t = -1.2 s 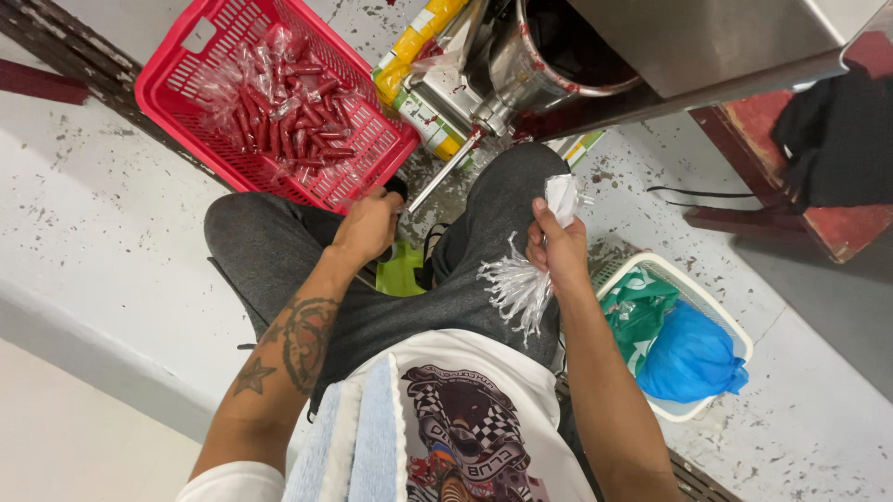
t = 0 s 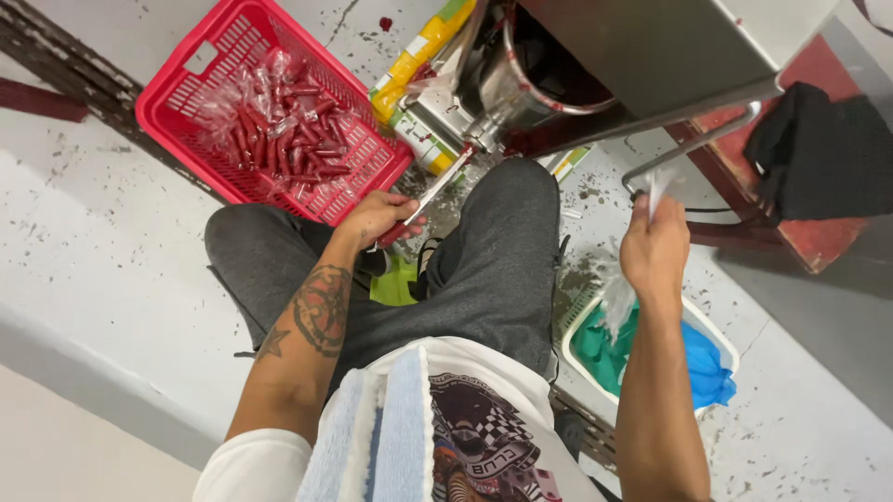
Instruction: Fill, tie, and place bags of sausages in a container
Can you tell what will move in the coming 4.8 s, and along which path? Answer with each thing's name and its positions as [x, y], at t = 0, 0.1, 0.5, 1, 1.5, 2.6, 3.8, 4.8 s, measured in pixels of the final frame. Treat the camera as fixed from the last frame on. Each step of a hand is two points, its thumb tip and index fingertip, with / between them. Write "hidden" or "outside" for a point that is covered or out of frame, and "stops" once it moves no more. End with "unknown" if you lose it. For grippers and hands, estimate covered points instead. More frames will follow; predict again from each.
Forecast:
bundle of clear plastic sausage bags: [635, 254] [634, 253] [630, 263] [625, 282] [619, 283] [558, 285] [568, 325] [556, 304]
metal crank with black grip: [642, 173] [638, 175] [634, 184] [628, 201] [621, 196] [692, 133] stops
small clear bag of red sausage filling: [400, 227] [395, 231] [396, 235] [396, 236] [393, 227] [312, 190] hidden hidden
left hand: [420, 205]/[419, 208] [418, 209]/[417, 211] [416, 212]/[415, 218] [414, 228]/[416, 223] [409, 231]/[413, 221] [310, 169]/[280, 165] [541, 362]/[546, 312] [493, 322]/[494, 314]
right hand: [645, 199]/[647, 210] [644, 203]/[646, 215] [639, 212]/[640, 224] [637, 223]/[631, 238] [628, 231]/[628, 238] [575, 234]/[557, 225] [600, 287]/[581, 283] [585, 300]/[603, 303]

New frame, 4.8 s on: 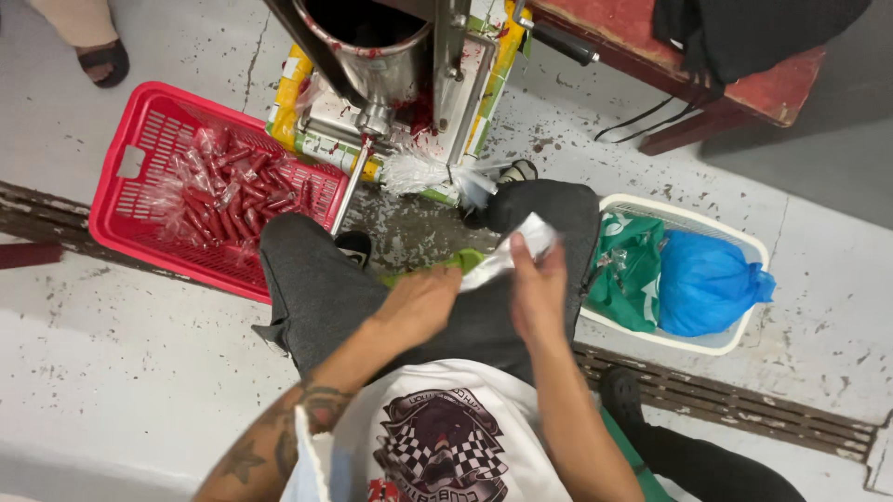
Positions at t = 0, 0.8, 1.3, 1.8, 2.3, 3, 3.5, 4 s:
bundle of clear plastic sausage bags: [502, 257] [439, 175] [442, 170] [436, 175] [439, 185] stops
left hand: [450, 298]/[451, 290] [428, 183]/[424, 183] [437, 177]/[428, 155] [433, 181]/[429, 173] [429, 171]/[425, 173] [432, 177]/[429, 177] [425, 183]/[430, 177] [430, 192]/[432, 185]
right hand: [522, 240]/[547, 237] [445, 176]/[445, 174] [443, 163]/[440, 162] [440, 164]/[437, 164] [450, 164]/[446, 164] [451, 180]/[447, 176] [448, 180]/[440, 176] [442, 191]/[444, 181]

